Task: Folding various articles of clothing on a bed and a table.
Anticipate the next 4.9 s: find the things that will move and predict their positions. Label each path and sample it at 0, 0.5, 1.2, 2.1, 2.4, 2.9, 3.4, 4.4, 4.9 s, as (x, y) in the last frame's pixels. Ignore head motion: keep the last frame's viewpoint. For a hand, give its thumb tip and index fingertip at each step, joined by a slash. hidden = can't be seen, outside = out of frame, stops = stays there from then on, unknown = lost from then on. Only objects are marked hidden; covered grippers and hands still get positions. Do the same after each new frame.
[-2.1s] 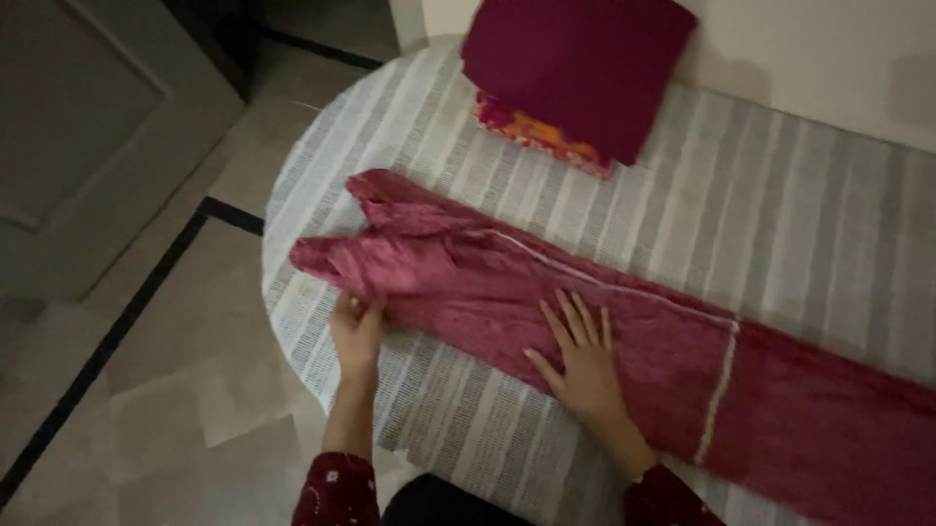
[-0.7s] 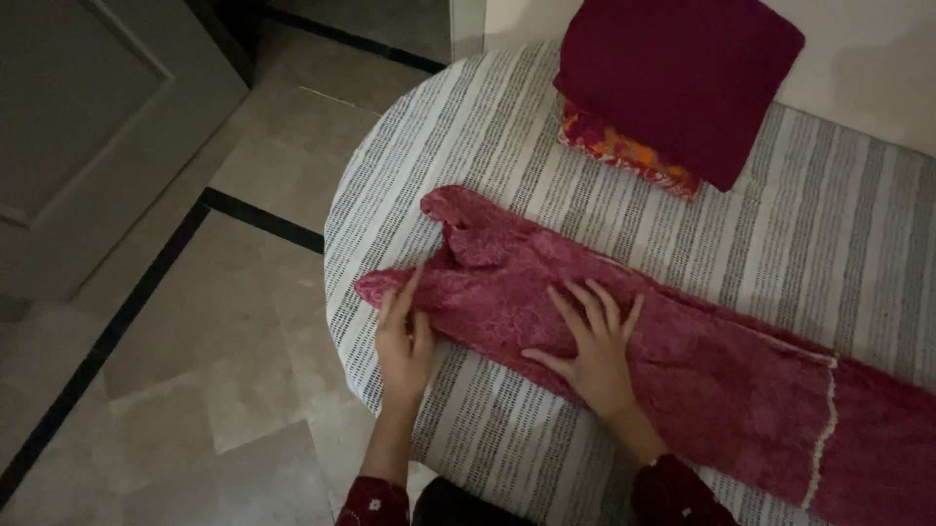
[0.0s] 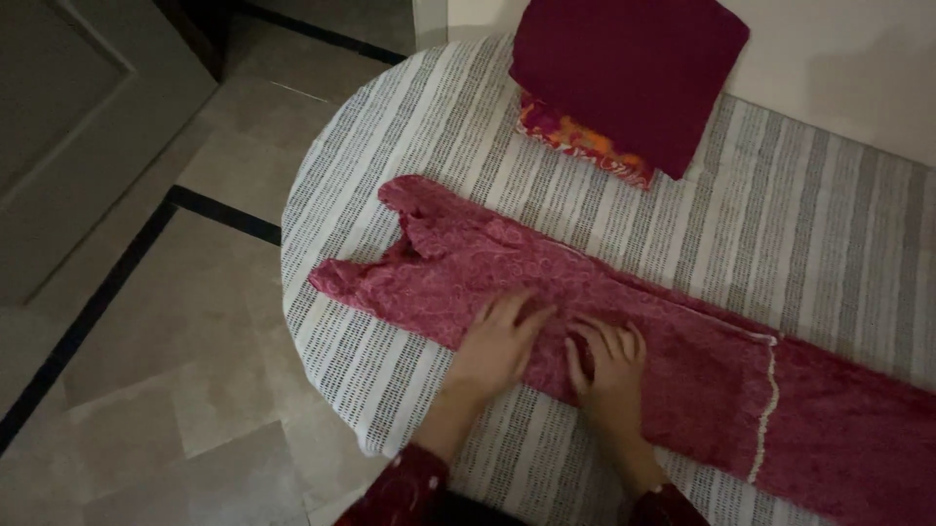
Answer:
pink patterned tunic: (695, 376) (695, 376) (695, 376) (695, 376) (670, 407) (721, 443) (611, 381) (595, 374) (616, 377)
left hand: (530, 334)/(548, 304) (566, 321)/(528, 264) (627, 371)/(679, 317) outside outside outside (852, 520)/(885, 462) outside outside/(901, 467)
right hand: (568, 344)/(575, 323) (594, 392)/(645, 326) (699, 401)/(717, 382) outside outside outside outside outside/(901, 505) outside

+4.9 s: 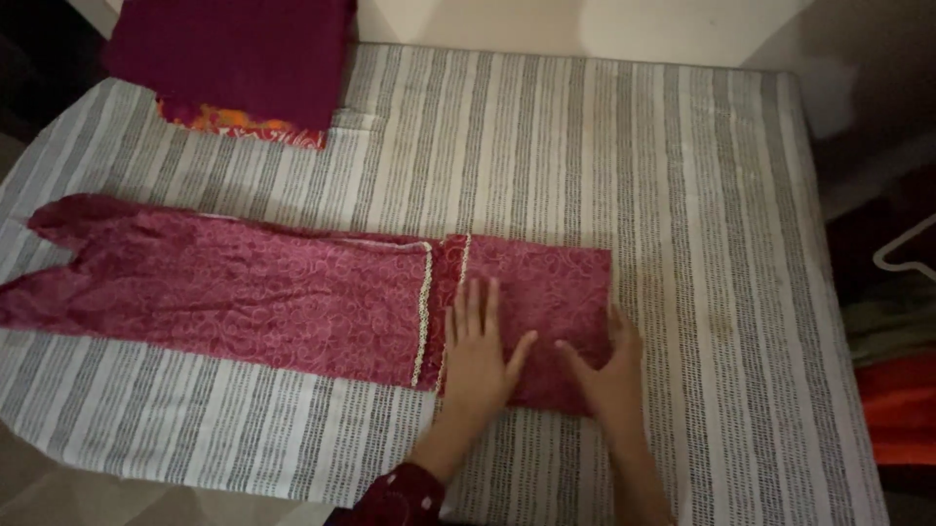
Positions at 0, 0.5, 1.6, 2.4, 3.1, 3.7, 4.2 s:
pink patterned tunic: (344, 304) (309, 304) (270, 304) (272, 308) (273, 304) (240, 283) (270, 290)
left hand: (535, 330)/(492, 277) (455, 306)/(463, 275) (338, 300)/(374, 308) (372, 306)/(340, 254) (334, 277)/(317, 239) (170, 254)/(216, 238) (105, 279)/(157, 277)
right hand: (554, 343)/(613, 302) (467, 343)/(488, 306) (295, 341)/(343, 297) (372, 336)/(394, 278) (332, 337)/(389, 282) (168, 312)/(202, 261) (247, 327)/(262, 281)

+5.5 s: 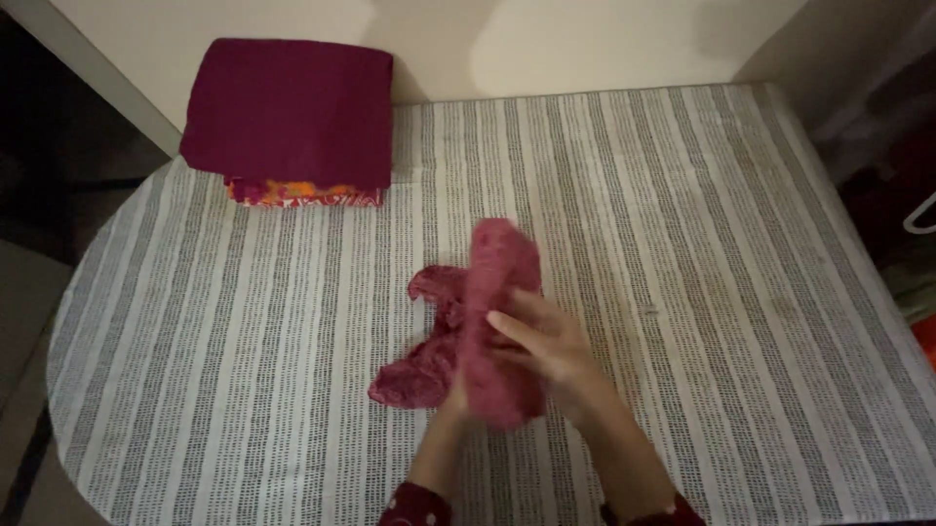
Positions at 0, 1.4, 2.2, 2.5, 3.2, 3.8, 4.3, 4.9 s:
pink patterned tunic: (483, 329) (433, 329) (215, 109) (277, 122) stops
left hand: (489, 326)/(509, 319) (411, 332)/(373, 289) (168, 123)/(131, 57) (244, 133)/(221, 85) (273, 105)/(249, 66) (277, 103)/(250, 61) (277, 103)/(249, 61) (277, 116)/(249, 71)
right hand: (493, 317)/(502, 296) (444, 352)/(480, 294) (247, 158)/(268, 52) (299, 147)/(313, 81) (289, 100)/(305, 59) (289, 97)/(304, 56) (286, 97)/(303, 56) (311, 158)/(332, 114)

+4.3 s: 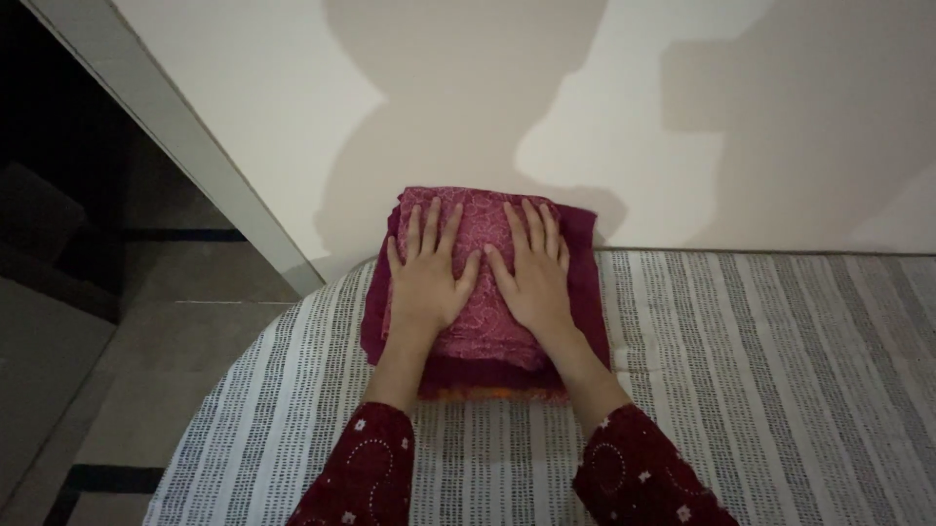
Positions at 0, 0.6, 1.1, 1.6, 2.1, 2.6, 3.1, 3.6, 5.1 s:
pink patterned tunic: (474, 273) (477, 283) (493, 288) (484, 322) (484, 322) (484, 322) hidden hidden hidden
left hand: (478, 253)/(455, 205) (472, 264)/(451, 213) (523, 362)/(503, 319) outside outside outside outside outside unknown
right hand: (489, 248)/(512, 205) (527, 334)/(547, 278) (668, 407)/(647, 357) outside outside outside outside unknown

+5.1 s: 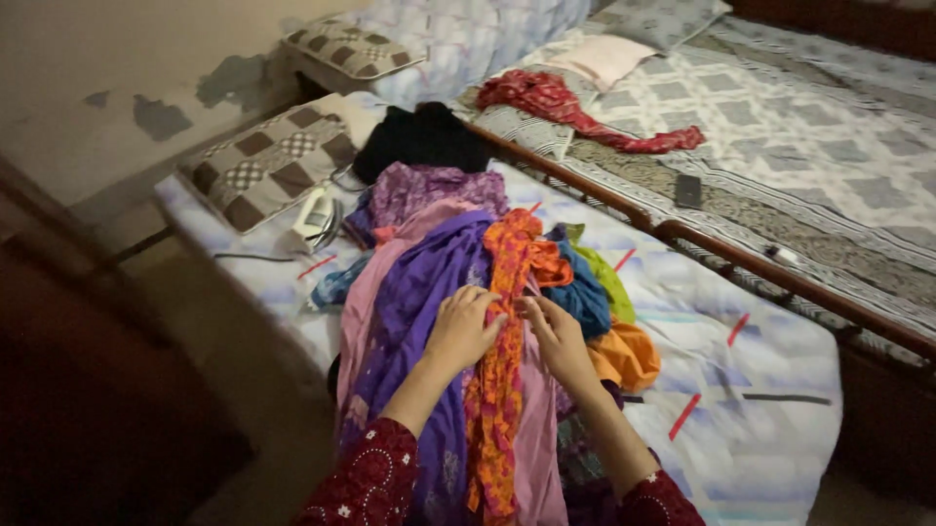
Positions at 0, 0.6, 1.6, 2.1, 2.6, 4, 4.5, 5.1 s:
purple embroidered trousers: (424, 329) (424, 329) (451, 306) (453, 327) (445, 288) outside outside outside
left hand: (505, 318)/(498, 297) (485, 313)/(478, 302) (460, 323)/(461, 314) (436, 346)/(428, 341) (457, 266)/(462, 262) outside unknown
right hand: (531, 303)/(522, 301) (533, 343)/(551, 324) (496, 338)/(507, 326) (495, 331)/(496, 324) (460, 325)/(491, 265) (335, 399)/(293, 389) outside unknown

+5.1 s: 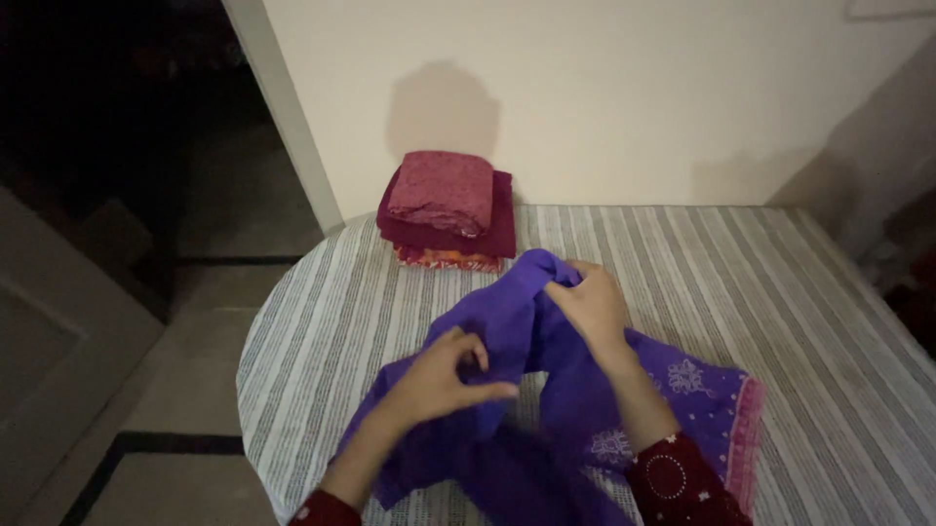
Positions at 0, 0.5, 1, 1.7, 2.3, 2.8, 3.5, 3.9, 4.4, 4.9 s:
purple embroidered trousers: (526, 365) (504, 371) (498, 395) (463, 385) (444, 407) (477, 378) (507, 349) (493, 343) (540, 340) (601, 333)
left hand: (509, 398)/(481, 371) (472, 454)/(455, 376) (425, 407)/(420, 389) (325, 357)/(325, 346) (279, 345)/(281, 336) (345, 300)/(334, 304) (493, 302)/(489, 282) (580, 306)/(587, 300) (619, 294)/(622, 281) (664, 285)/(654, 278)
right hand: (545, 282)/(558, 271) (540, 289)/(549, 271) (533, 340)/(537, 334) (566, 321)/(573, 309) (599, 362)/(620, 368) (612, 311)/(629, 304) (646, 328)/(644, 299) (694, 373)/(748, 376) (775, 332)/(796, 331) (813, 299)/(836, 284)

